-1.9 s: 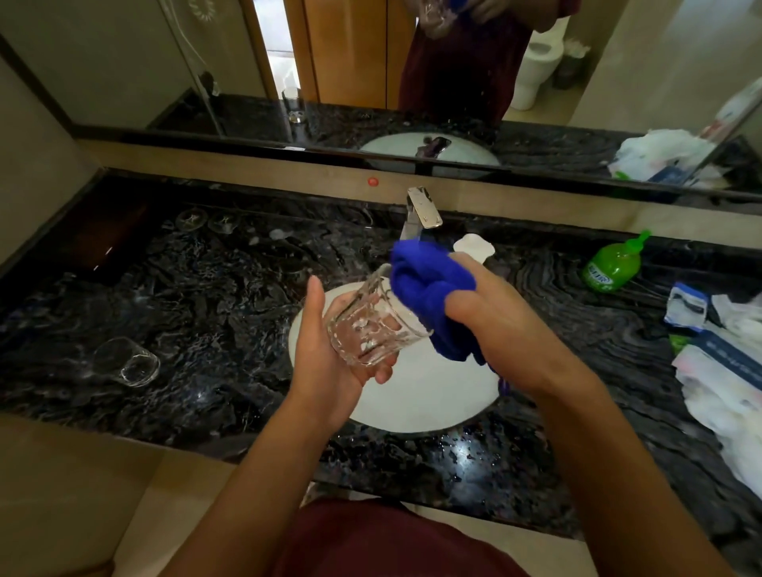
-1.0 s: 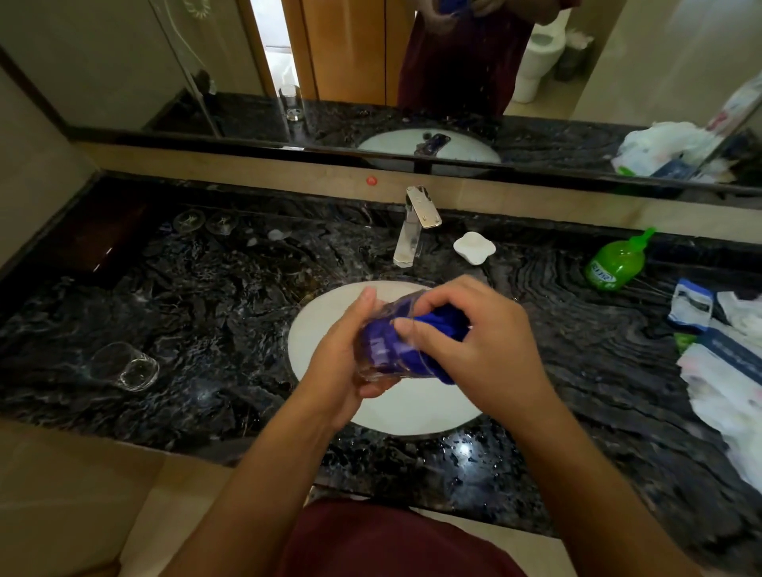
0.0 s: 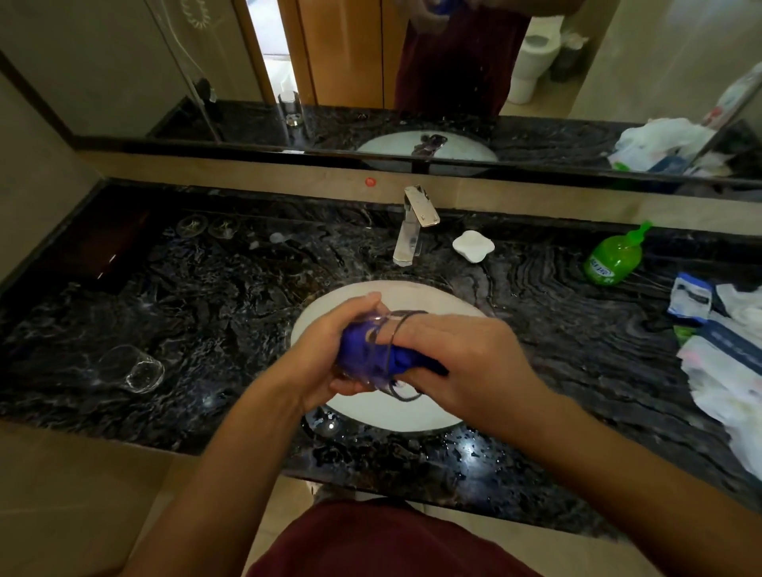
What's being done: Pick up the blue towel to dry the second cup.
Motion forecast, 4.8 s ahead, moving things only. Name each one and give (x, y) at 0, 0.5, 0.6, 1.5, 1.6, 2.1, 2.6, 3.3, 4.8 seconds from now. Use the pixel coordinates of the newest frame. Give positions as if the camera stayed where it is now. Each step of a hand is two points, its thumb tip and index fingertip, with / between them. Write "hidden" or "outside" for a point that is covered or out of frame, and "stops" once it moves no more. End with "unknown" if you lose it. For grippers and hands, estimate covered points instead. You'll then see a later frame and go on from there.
blue towel: (379, 353) (406, 315) (409, 316) (394, 308) (389, 305) (368, 307) (393, 314) (385, 270) (321, 377)
faceted clear glass cup: (383, 353) (399, 313) (395, 312) (383, 305) (374, 302) (362, 304) (371, 316) (341, 323) (279, 350)
left hand: (381, 296)/(389, 328) (373, 277)/(392, 271) (362, 275)/(384, 268) (355, 272)/(371, 285) (346, 271)/(359, 290) (338, 272)/(361, 294) (328, 289)/(351, 282) (320, 291)/(357, 311) (246, 327)/(278, 337)
right hand: (396, 366)/(378, 330) (409, 307)/(414, 331) (418, 301)/(431, 324) (410, 270)/(434, 319) (404, 279)/(431, 320) (408, 296)/(402, 283) (413, 285)/(438, 323) (391, 319)/(405, 313) (302, 376)/(298, 330)

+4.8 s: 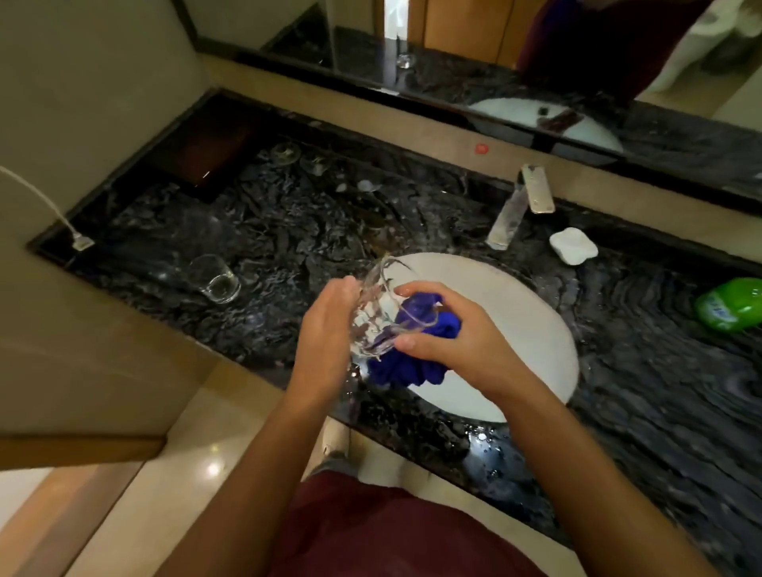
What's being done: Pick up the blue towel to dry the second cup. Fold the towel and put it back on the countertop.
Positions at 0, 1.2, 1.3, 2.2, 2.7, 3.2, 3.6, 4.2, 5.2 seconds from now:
blue towel: (414, 349) (361, 304) (363, 309) (360, 286) (427, 292) (426, 275) (414, 282) (443, 275) (317, 234)
faceted clear glass cup: (383, 312) (239, 313) (239, 317) (232, 325) stops
left hand: (351, 278)/(379, 296) (260, 329)/(232, 297) (257, 331)/(228, 303) (318, 281)/(336, 266) (400, 293)/(389, 275) (462, 211)/(451, 205) (421, 196)/(403, 187) (376, 283)/(420, 327) (265, 184)/(240, 200)
right hand: (398, 343)/(399, 294) (342, 286)/(353, 276) (346, 292)/(353, 279) (368, 254)/(360, 251) (474, 264)/(455, 243) (457, 289)/(480, 207) (415, 292)/(447, 306) (456, 246)/(445, 238) (356, 214)/(376, 215)

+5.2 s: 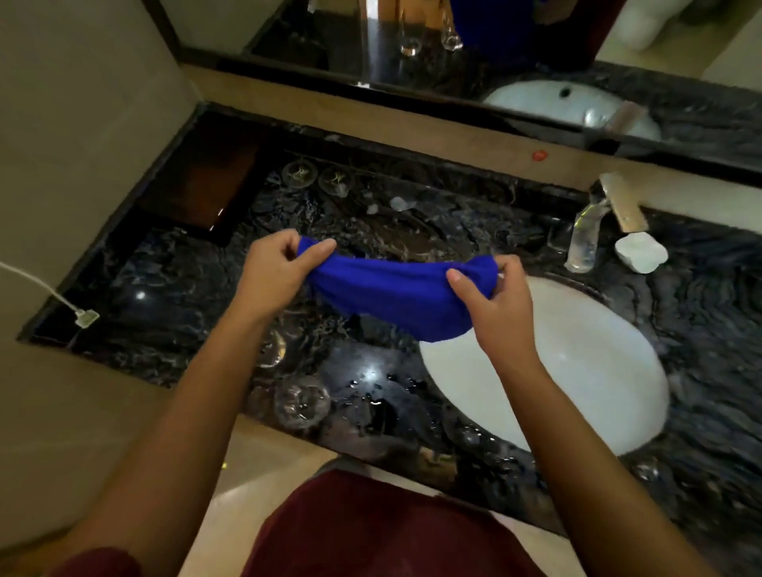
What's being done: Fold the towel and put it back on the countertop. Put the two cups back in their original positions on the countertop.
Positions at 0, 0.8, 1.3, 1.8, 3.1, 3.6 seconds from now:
blue towel: (399, 294) (349, 314) (345, 338) (339, 337) (350, 339) (350, 339)
faceted clear glass cup: (301, 402) (301, 402) (301, 402) (301, 402) (324, 218) (321, 154)
smooth clear glass cup: (270, 347) (270, 347) (270, 347) (270, 347) (252, 219) (286, 161)
left hand: (333, 244)/(304, 268) (280, 278)/(281, 282) (312, 291)/(307, 277) (295, 291)/(297, 284) (255, 233)/(256, 185) (286, 171)/(291, 133)
right hand: (452, 272)/(474, 269) (386, 309)/(402, 334) (401, 328)/(420, 313) (374, 356)/(385, 327) (306, 235)/(332, 193) (308, 166)/(323, 130)

